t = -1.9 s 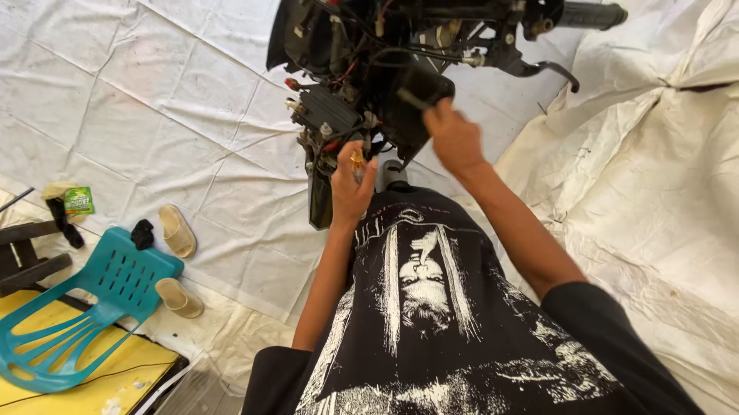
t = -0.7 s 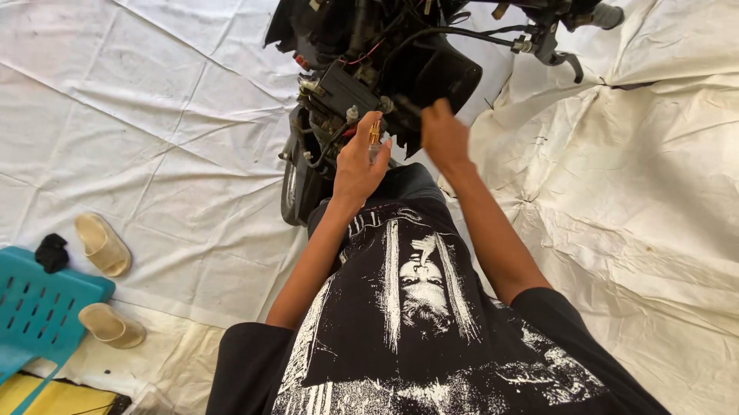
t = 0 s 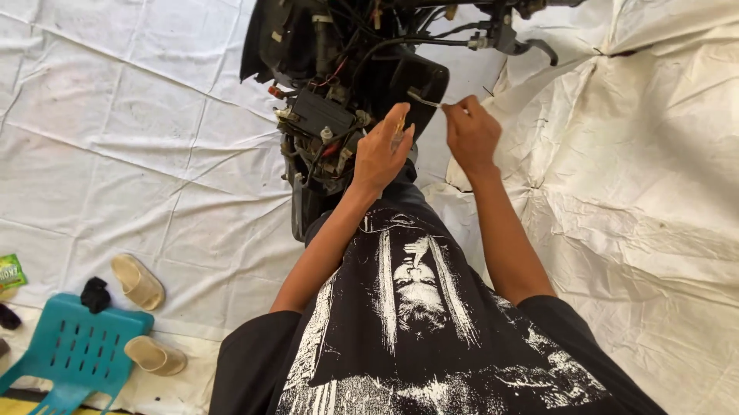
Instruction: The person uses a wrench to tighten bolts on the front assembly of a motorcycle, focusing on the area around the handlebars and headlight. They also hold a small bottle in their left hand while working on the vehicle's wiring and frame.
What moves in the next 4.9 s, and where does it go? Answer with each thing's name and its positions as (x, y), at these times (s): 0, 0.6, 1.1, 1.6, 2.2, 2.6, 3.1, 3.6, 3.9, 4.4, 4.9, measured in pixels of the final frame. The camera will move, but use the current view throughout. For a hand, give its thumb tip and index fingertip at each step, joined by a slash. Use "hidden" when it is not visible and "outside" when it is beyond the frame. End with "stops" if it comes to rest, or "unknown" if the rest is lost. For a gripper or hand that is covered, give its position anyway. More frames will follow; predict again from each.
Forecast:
small clear spray bottle with gold top: (398, 129) (400, 120) (389, 135) (387, 137) (369, 135) (376, 135) (377, 135) (382, 135) (384, 142) hidden hidden
toothbrush-like cleaning brush: (432, 104) (444, 88) (454, 79) (460, 79) (452, 88) (449, 91) (456, 86) (445, 84) (442, 89) (445, 111) (449, 103)
left hand: (412, 128)/(410, 98) (415, 119)/(405, 90) (407, 133)/(397, 102) (405, 138)/(395, 109) (385, 127)/(371, 105) (393, 130)/(377, 106) (395, 135)/(384, 108) (399, 139)/(391, 109) (403, 143)/(397, 113) (438, 106)/(434, 81) (432, 111)/(430, 87)
right hand: (445, 105)/(447, 111) (458, 95)/(457, 97) (468, 86)/(465, 89) (472, 91)/(472, 90) (466, 99)/(463, 99) (460, 103)/(457, 99) (471, 99)/(470, 97) (453, 94)/(451, 92) (450, 99)/(446, 99) (449, 120)/(447, 118) (461, 110)/(461, 109)

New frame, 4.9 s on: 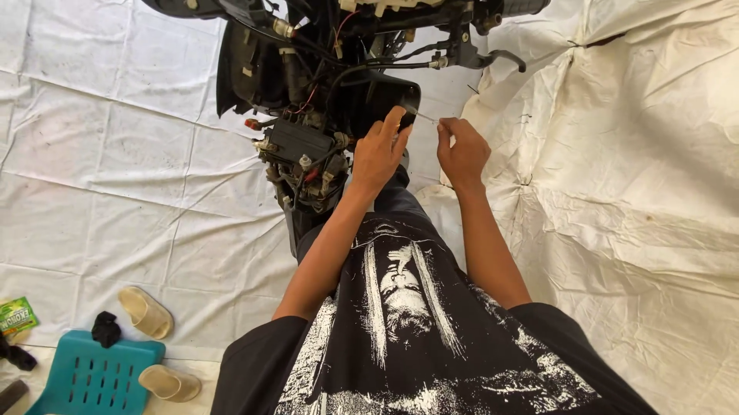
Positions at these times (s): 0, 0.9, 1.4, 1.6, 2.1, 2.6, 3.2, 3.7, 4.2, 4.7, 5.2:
small clear spray bottle with gold top: hidden (364, 166) (332, 174) (337, 174) (344, 173) (357, 174) (345, 172) (333, 172) (324, 172) (348, 167) (366, 163)
toothbrush-like cleaning brush: (427, 118) (411, 124) (422, 116) (402, 147) (424, 122) (397, 149) (394, 141) (400, 120) (374, 146) (391, 147) (391, 150)
left hand: (409, 129)/(404, 106) (379, 171)/(369, 145) (354, 174)/(338, 148) (359, 174)/(344, 147) (366, 176)/(350, 150) (380, 179)/(365, 151) (368, 175)/(351, 149) (356, 170)/(338, 146) (346, 170)/(328, 147) (372, 164)/(367, 140) (371, 166)/(368, 145)
right hand: (439, 123)/(440, 122) (432, 113)/(430, 116) (442, 107)/(444, 111) (417, 149)/(419, 148) (442, 120)/(449, 126) (412, 147)/(417, 154) (412, 151)/(413, 152) (416, 132)/(417, 135) (393, 153)/(392, 156) (406, 157)/(408, 156) (406, 160)/(405, 158)

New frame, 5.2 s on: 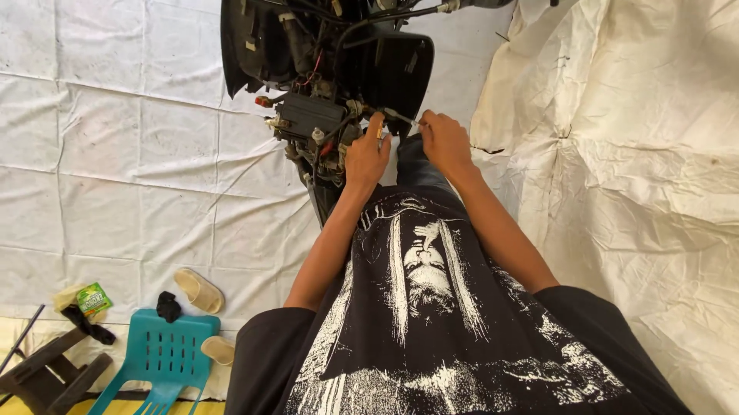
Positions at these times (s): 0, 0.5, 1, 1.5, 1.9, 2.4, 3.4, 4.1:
small clear spray bottle with gold top: (381, 135) (368, 141) (339, 140) (341, 139) (345, 140) (343, 147) (344, 155) (352, 167)
toothbrush-like cleaning brush: (406, 119) (398, 123) (392, 126) (387, 117) (392, 123) (396, 116) (396, 123) (385, 127)
left hand: (387, 137)/(382, 115) (385, 139)/(372, 116) (356, 134)/(339, 114) (357, 134)/(341, 112) (361, 138)/(345, 114) (359, 145)/(346, 123) (362, 154)/(346, 130) (370, 167)/(356, 144)
right hand: (423, 128)/(422, 126) (417, 131)/(415, 133) (410, 146)/(403, 136) (405, 132)/(400, 123) (409, 138)/(406, 129) (408, 124)/(413, 123) (410, 137)/(414, 138) (380, 147)/(378, 148)

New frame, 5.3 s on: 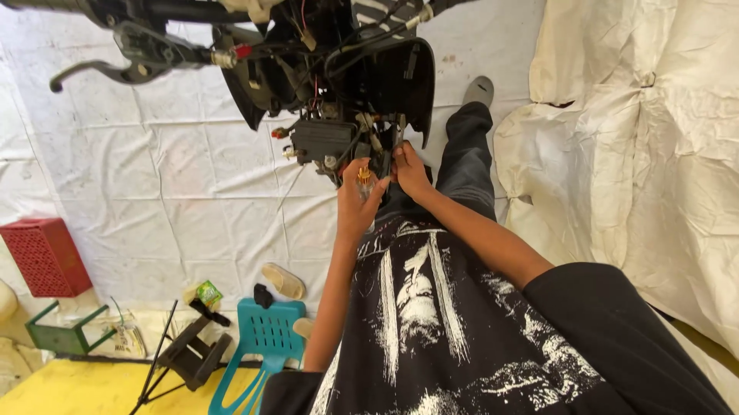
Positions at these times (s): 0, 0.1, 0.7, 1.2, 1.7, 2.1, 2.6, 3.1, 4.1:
small clear spray bottle with gold top: (364, 183) (361, 186) (390, 150) (391, 148) (333, 165) (343, 170) (338, 171) (331, 178) (317, 200)
toothbrush-like cleaning brush: (400, 134) (400, 130) (404, 137) (404, 132) (403, 125) (388, 85) (383, 100) (367, 76) (377, 94)
left hand: (386, 179)/(368, 161) (385, 181)/(366, 162) (405, 148)/(390, 128) (399, 140)/(385, 124) (347, 155)/(323, 143) (357, 162)/(333, 148) (346, 162)/(320, 147) (341, 173)/(318, 155) (324, 193)/(304, 176)
right hand: (399, 145)/(392, 159) (400, 141)/(394, 154) (405, 156)/(400, 148) (408, 163)/(404, 165) (423, 135)/(418, 131) (418, 96)/(406, 88) (410, 109)/(402, 103) (393, 84)/(390, 81) (401, 104)/(390, 97)

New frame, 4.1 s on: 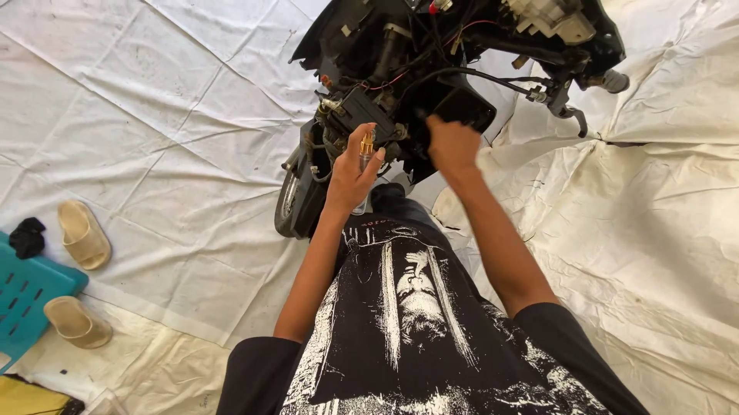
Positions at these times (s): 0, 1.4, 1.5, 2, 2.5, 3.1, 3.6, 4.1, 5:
small clear spray bottle with gold top: (366, 151) (422, 235) (422, 238) (406, 211) (402, 197) (399, 185) (390, 186) (390, 193) (393, 200)
toothbrush-like cleaning brush: (426, 118) (425, 167) (446, 147) (462, 152) (435, 166) (441, 163) (421, 169) (469, 146) (428, 178)
left hand: (379, 150)/(374, 124) (438, 231)/(422, 214) (437, 235)/(423, 218) (422, 213)/(412, 190) (420, 182)/(425, 160) (407, 184)/(410, 163) (403, 188)/(401, 168) (404, 196)/(404, 174) (407, 207)/(406, 184)
right hand: (439, 138)/(432, 128) (446, 167)/(435, 172) (473, 142)/(462, 148) (483, 163)/(469, 157) (451, 179)/(442, 171) (455, 173)/(448, 167) (433, 178)/(429, 179) (482, 157)/(479, 153) (440, 184)/(439, 182)

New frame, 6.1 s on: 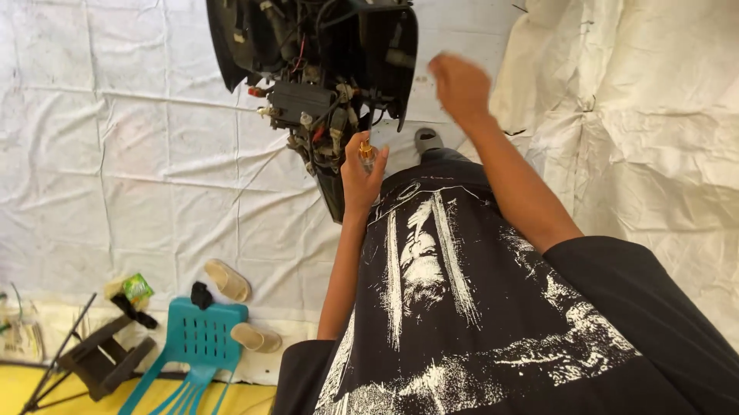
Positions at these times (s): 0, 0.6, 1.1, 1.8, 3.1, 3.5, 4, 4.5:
small clear spray bottle with gold top: (367, 156) (347, 154) (356, 158) (335, 169) (333, 186) (327, 191) (330, 185) (337, 178)
toothbrush-like cleaning brush: (416, 62) (399, 70) (381, 55) (379, 70) (412, 59) (410, 79) (414, 73) (422, 51)
left hand: (385, 150)/(367, 133) (365, 140)/(341, 131) (375, 149)/(351, 136) (350, 161)/(331, 149) (352, 181)/(332, 166) (343, 185)/(324, 173) (347, 175)/(327, 165) (354, 168)/(334, 159)
right hand: (433, 66)/(436, 68) (418, 72)/(430, 73) (396, 57)/(414, 63) (392, 72)/(405, 73) (428, 69)/(437, 75) (425, 88)/(433, 97) (429, 77)/(437, 86) (436, 56)/(446, 62)

